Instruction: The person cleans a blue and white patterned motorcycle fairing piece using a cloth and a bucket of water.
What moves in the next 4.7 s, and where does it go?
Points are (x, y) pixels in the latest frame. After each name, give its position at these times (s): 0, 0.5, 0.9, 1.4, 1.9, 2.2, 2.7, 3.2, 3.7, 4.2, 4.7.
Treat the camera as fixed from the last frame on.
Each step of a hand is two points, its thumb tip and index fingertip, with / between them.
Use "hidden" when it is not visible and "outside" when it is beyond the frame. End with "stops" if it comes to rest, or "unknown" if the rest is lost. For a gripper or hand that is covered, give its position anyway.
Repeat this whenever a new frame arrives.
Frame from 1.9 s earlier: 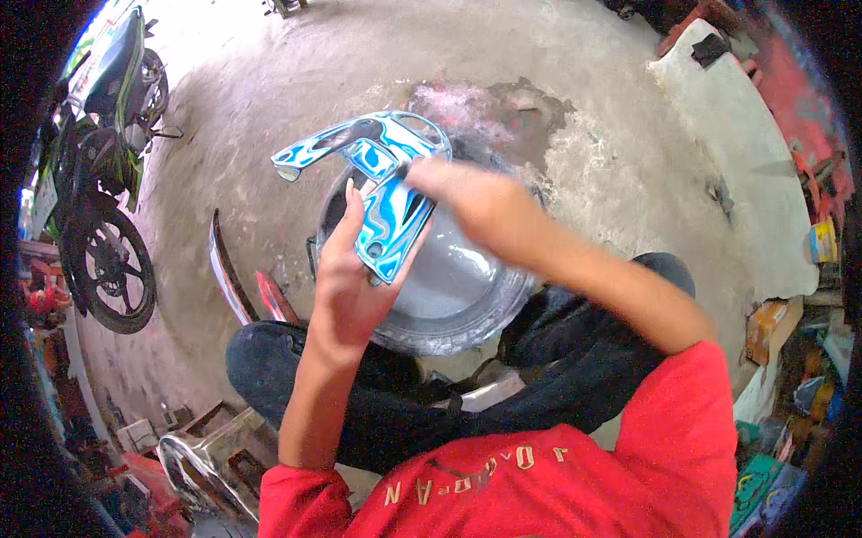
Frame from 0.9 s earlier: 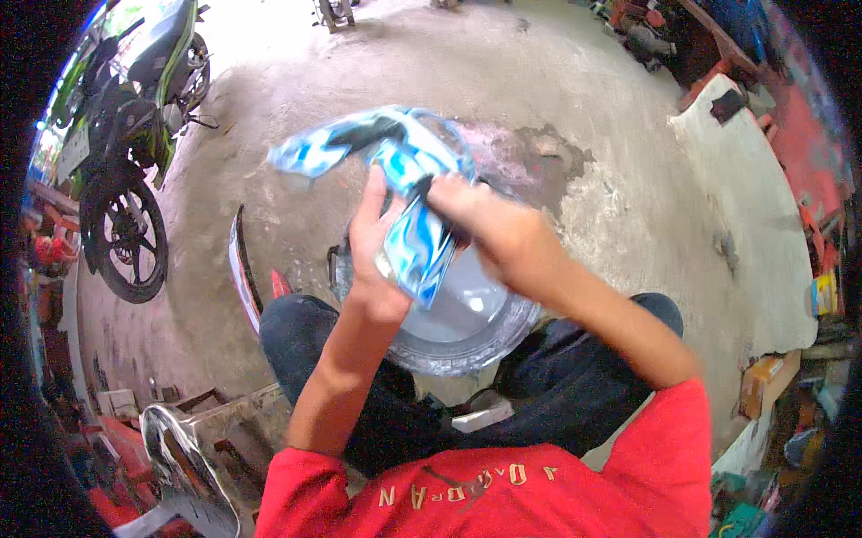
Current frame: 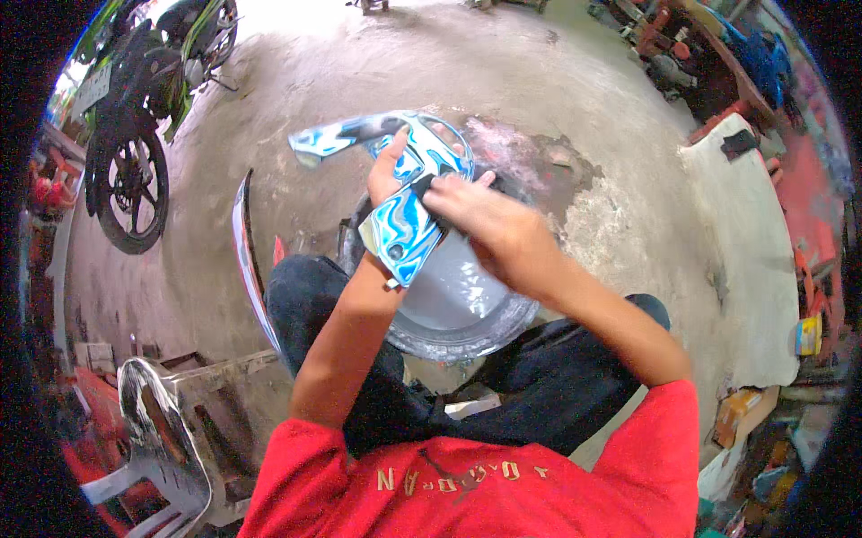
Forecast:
blue and white patterned fairing piece: (426, 157) (421, 176) (423, 183) (431, 194) (428, 192) (426, 196) (414, 190) (436, 184) (421, 184) (421, 184) (429, 185)
small dark scrubbing cloth: (427, 191) (387, 269) (442, 193) (395, 261) (395, 243) (397, 267) (427, 191) (395, 271) (423, 211) (429, 204) (392, 277)
left hand: (402, 130)/(433, 121) (387, 141)/(436, 142) (402, 155)/(432, 154) (407, 164)/(438, 168) (401, 163)/(429, 168) (398, 165)/(431, 165) (402, 161)/(437, 161) (410, 155)/(447, 159) (403, 159)/(440, 160) stops
right hand: (481, 226)/(433, 195) (433, 300)/(401, 271) (461, 218)/(442, 185) (447, 290)/(408, 267) (442, 277)/(402, 250) (433, 281)/(403, 259) (451, 221)/(430, 194) (439, 295)/(407, 278) (449, 247)/(427, 220) (465, 237)/(438, 208) (444, 295)/(408, 273)

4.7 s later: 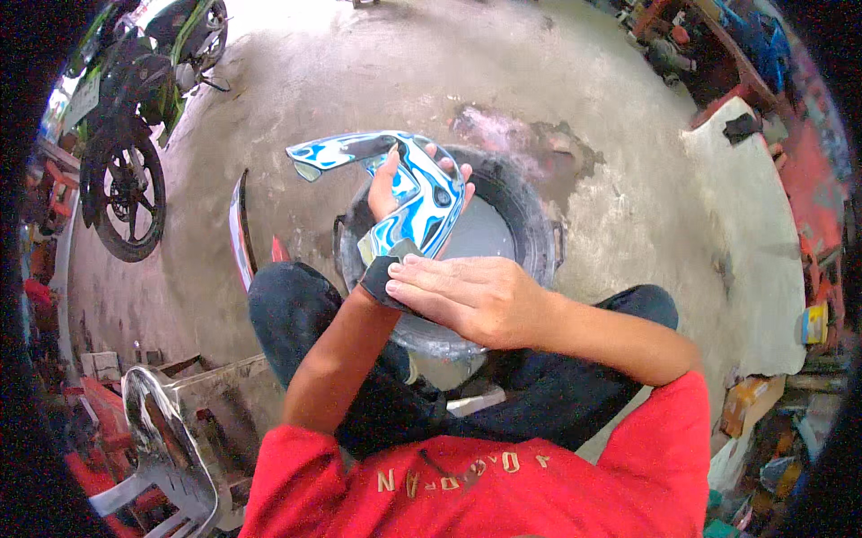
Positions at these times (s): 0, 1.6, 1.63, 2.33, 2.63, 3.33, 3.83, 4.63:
blue and white patterned fairing piece: (420, 178) (399, 176) (399, 176) (411, 180) (409, 178) (415, 182) (414, 176) (450, 182)
small dark scrubbing cloth: (382, 277) (420, 184) (423, 181) (395, 230) (404, 212) (380, 273) (425, 199) (417, 246)
left hand: (391, 148)/(432, 150) (379, 147)/(423, 143) (378, 148)/(419, 144) (384, 148)/(422, 144) (385, 151)/(417, 147) (403, 177)/(427, 153) (405, 166)/(430, 150) (420, 151)/(461, 153)
right hand: (439, 293)/(399, 272) (452, 223)/(431, 186) (449, 232)/(426, 197) (446, 255)/(414, 226) (450, 249)/(422, 218) (438, 278)/(408, 253) (456, 253)/(430, 224) (471, 274)/(440, 244)

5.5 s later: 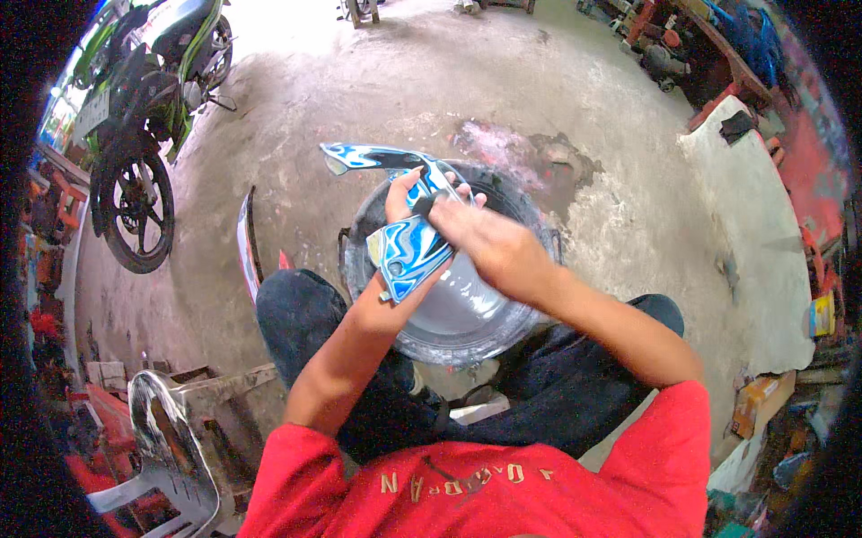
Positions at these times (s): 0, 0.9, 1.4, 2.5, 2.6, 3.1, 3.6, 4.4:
blue and white patterned fairing piece: (426, 191) (431, 190) (422, 189) (419, 184) (410, 187) (424, 180) (415, 180) (407, 184)
small dark scrubbing cloth: (424, 207) (398, 264) (394, 267) (420, 224) (419, 210) (397, 292) (483, 227) (465, 296)
left hand: (416, 169)/(451, 174) (408, 172)/(433, 165) (397, 176)/(427, 164) (400, 176)/(427, 153) (395, 180)/(423, 157) (402, 175)/(429, 152) (406, 151)/(416, 142) (405, 159)/(415, 151)
right hand: (456, 267)/(428, 236) (452, 283)/(416, 258) (453, 286)/(418, 257) (459, 268)/(430, 243) (458, 255)/(432, 224) (460, 286)/(418, 277) (491, 225)/(485, 216) (457, 305)/(463, 297)

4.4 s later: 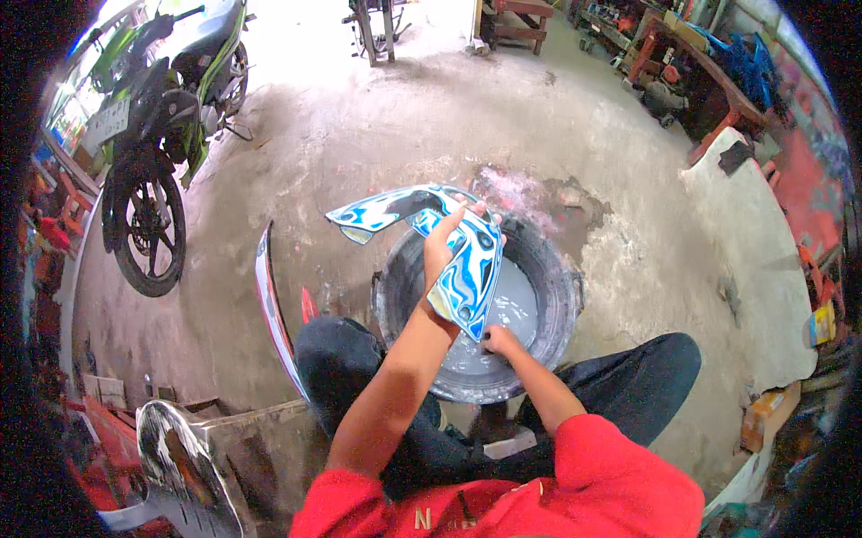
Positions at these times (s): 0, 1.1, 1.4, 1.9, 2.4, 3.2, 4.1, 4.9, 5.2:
blue and white patterned fairing piece: (461, 231) (471, 225) (470, 224) (474, 221) (484, 226) (478, 224) stops
small dark scrubbing cloth: (486, 336) (459, 271) (466, 276) (500, 229) (466, 280) (484, 241) (492, 230) (460, 281) (459, 281)
left hand: (460, 208)/(468, 200) (447, 191)/(483, 193) (448, 193)/(481, 190) (460, 199)/(480, 194) (460, 197)/(494, 197) (461, 203)/(488, 199) stops
right hand: (479, 345)/(484, 337) (500, 295)/(476, 272) (512, 295)/(488, 269) (517, 272)/(500, 241) (506, 307)/(480, 277) (513, 282)/(490, 251) (514, 276)/(490, 240) (504, 304)/(479, 270) (499, 306)/(480, 273)

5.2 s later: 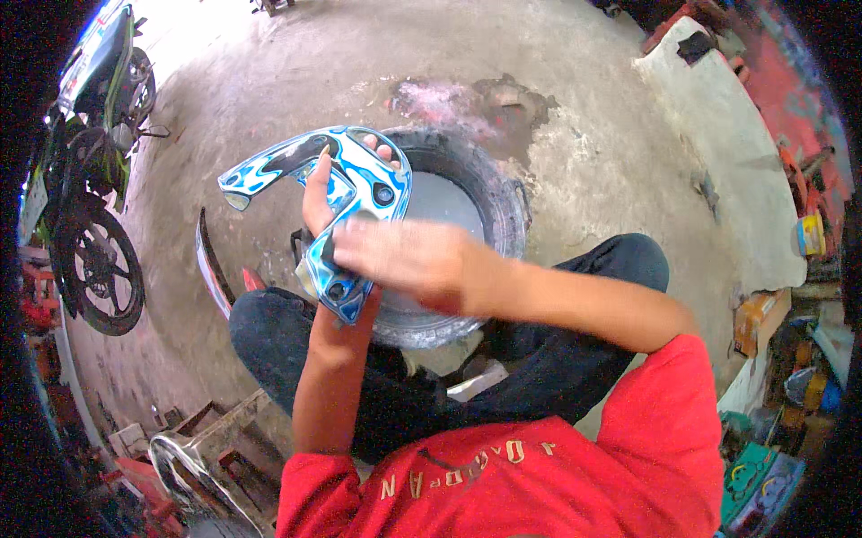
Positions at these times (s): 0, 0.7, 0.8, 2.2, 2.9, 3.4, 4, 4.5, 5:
blue and white patterned fairing piece: (357, 175) (351, 174) (347, 177) (351, 174) (341, 185) (334, 188) (332, 190) (330, 190) (336, 183)
small dark scrubbing cloth: (333, 249) (354, 182) (335, 212) (378, 164) (431, 257) (426, 222) (347, 195) (351, 208) (366, 178)
left hand: (324, 155)/(357, 139) (326, 156)/(363, 138) (317, 155)/(357, 139) (314, 152)/(348, 133) (320, 162)/(346, 151) (319, 164)/(346, 154) (321, 164)/(346, 155) (308, 168)/(336, 151) (308, 167)/(327, 142)
right hand: (391, 262)/(353, 232) (388, 237)/(357, 204) (387, 255)/(351, 224) (414, 197)/(383, 164) (430, 261)/(431, 257) (431, 222)/(430, 216) (382, 217)/(356, 191) (403, 228)/(366, 191) (400, 213)/(374, 179)

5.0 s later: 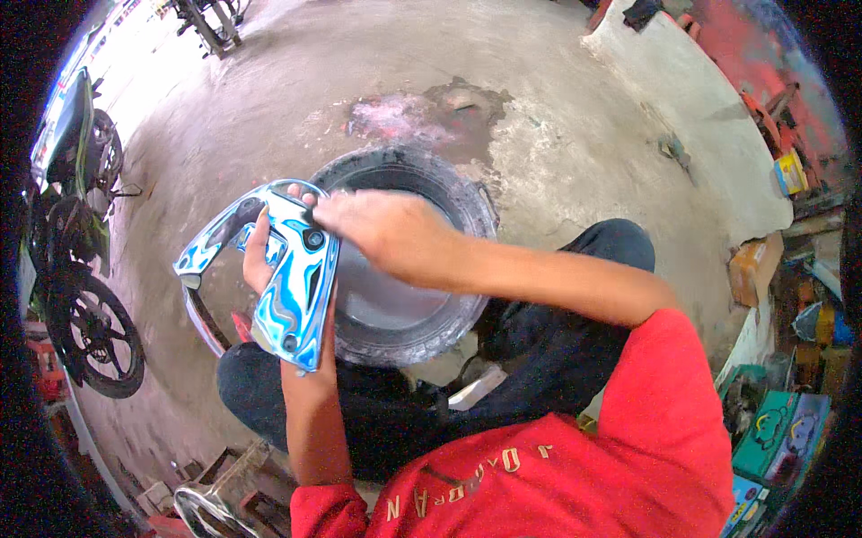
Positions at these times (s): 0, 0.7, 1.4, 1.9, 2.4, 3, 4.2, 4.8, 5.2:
small dark scrubbing cloth: (312, 218) (319, 213) (319, 219) (304, 248) (298, 274) (315, 215) (322, 224) (388, 234) (408, 237)
left hand: (259, 216)/(275, 187) (254, 213)/(280, 187) (261, 215)/(287, 187) (256, 214)/(281, 190) (252, 209)/(278, 190) (268, 208)/(293, 188) (262, 215)/(290, 195) (262, 217)/(287, 200) (276, 202)/(287, 197)
right hand: (352, 246)/(320, 218) (355, 258)/(321, 228) (363, 240)/(325, 214) (347, 282)/(313, 255) (340, 291)/(305, 269) (352, 238)/(318, 209) (364, 250)/(329, 225) (373, 227)/(341, 213) (408, 246)/(408, 241)

